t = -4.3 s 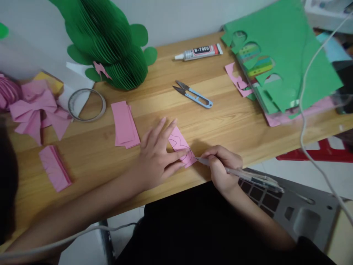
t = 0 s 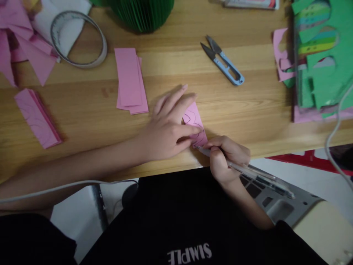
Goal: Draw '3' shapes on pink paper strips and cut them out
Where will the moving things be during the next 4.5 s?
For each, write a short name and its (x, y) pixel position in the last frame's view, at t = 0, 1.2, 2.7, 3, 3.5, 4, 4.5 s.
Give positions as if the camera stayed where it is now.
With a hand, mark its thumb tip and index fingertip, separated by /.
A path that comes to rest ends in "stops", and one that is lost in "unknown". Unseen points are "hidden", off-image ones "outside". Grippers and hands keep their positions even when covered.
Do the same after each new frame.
clear gel pen: (244, 171) (250, 168) (249, 167) (251, 170) (253, 172) (253, 172) (247, 168)
right hand: (214, 147)/(205, 152) (218, 145)/(209, 149) (224, 141)/(214, 140) (224, 144)/(214, 143) (223, 146)/(213, 147) (224, 145)/(215, 146) (224, 142)/(214, 140)

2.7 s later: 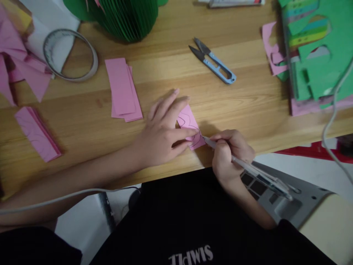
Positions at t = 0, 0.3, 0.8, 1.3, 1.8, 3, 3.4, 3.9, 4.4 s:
clear gel pen: (247, 166) (248, 169) (251, 171) (251, 171) (245, 168) (227, 181) (225, 182) stops
left hand: (190, 138)/(190, 132) (190, 138)/(191, 132) (190, 138)/(191, 135) (189, 140)/(192, 133) (189, 140)/(191, 135) (189, 139)/(194, 132) (169, 132)/(178, 124) (183, 172)/(192, 148) (184, 172)/(189, 147)
right hand: (221, 141)/(210, 141) (221, 144)/(210, 144) (219, 146)/(210, 148) (221, 145)/(211, 147) (220, 142)/(209, 141) (206, 150)/(200, 143) stops

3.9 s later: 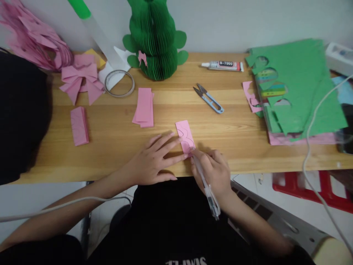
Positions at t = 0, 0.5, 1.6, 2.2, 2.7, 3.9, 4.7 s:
clear gel pen: (206, 186) (207, 186) (229, 161) (215, 149) (214, 150) (222, 152) (229, 153)
right hand: (195, 158)/(190, 151) (195, 158)/(191, 151) (206, 141)/(194, 143) (195, 138)/(189, 142) (191, 138)/(186, 142) (200, 139)/(192, 143) (204, 144)/(195, 147)

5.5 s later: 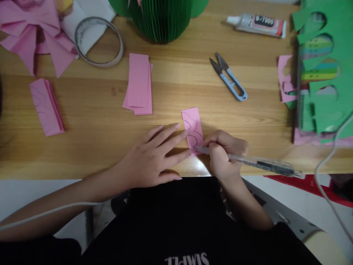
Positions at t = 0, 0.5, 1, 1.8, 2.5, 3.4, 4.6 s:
clear gel pen: (248, 161) (248, 157) (252, 156) (247, 156) (249, 158) (249, 159) (256, 148)
pink 3-shaped paper template: (192, 132) (193, 132) (193, 132) (193, 132) (193, 132) (192, 132) (173, 127)
left hand: (183, 175)/(190, 152) (182, 175)/(190, 152) (182, 174)/(189, 152) (182, 175)/(190, 152) (182, 175)/(190, 152) (183, 174)/(190, 151) (171, 153)/(174, 149)
right hand: (211, 144)/(201, 152) (211, 143)/(200, 147) (216, 143)/(205, 147) (216, 137)/(206, 140) (216, 139)/(205, 142) (211, 143)/(201, 150) (227, 130)/(217, 135)

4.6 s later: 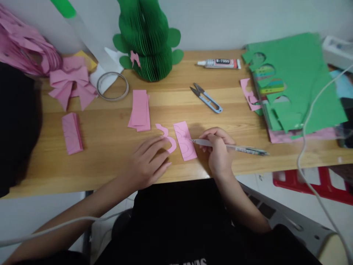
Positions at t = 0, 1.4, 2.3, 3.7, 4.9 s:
clear gel pen: (231, 146) (236, 149) (222, 171) (207, 162) (208, 162)
pink 3-shaped paper template: (167, 138) (161, 136) (163, 146) stops
pink paper strip: (185, 141) (185, 145) (181, 145) (67, 126) (67, 134)
left hand: (168, 160)/(170, 156) (189, 157)/(183, 156) (171, 151)/(174, 154) (74, 136)/(65, 134) (61, 141)/(59, 139)
right hand: (208, 135)/(202, 140) (237, 127)/(212, 133) (195, 157)/(202, 147) (190, 148)/(189, 143) (189, 149)/(188, 144)

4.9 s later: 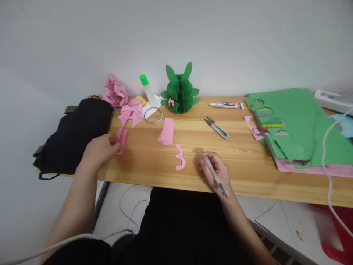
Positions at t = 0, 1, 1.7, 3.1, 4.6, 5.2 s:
clear gel pen: (215, 174) (215, 174) (214, 174) (228, 171) (205, 172) (211, 171)
pink paper strip: (168, 130) (168, 130) (168, 130) (200, 148) (192, 159) (192, 160)
left hand: (118, 144)/(114, 143) (123, 146)/(117, 145) (130, 138)/(122, 137) (194, 159)/(189, 163) (179, 162)/(180, 163) (177, 160)/(177, 160)
right hand: (201, 161)/(200, 158) (201, 161)/(200, 157) (201, 162)/(200, 157) (204, 153)/(213, 147) (198, 163)/(198, 155) (204, 158)/(203, 155)

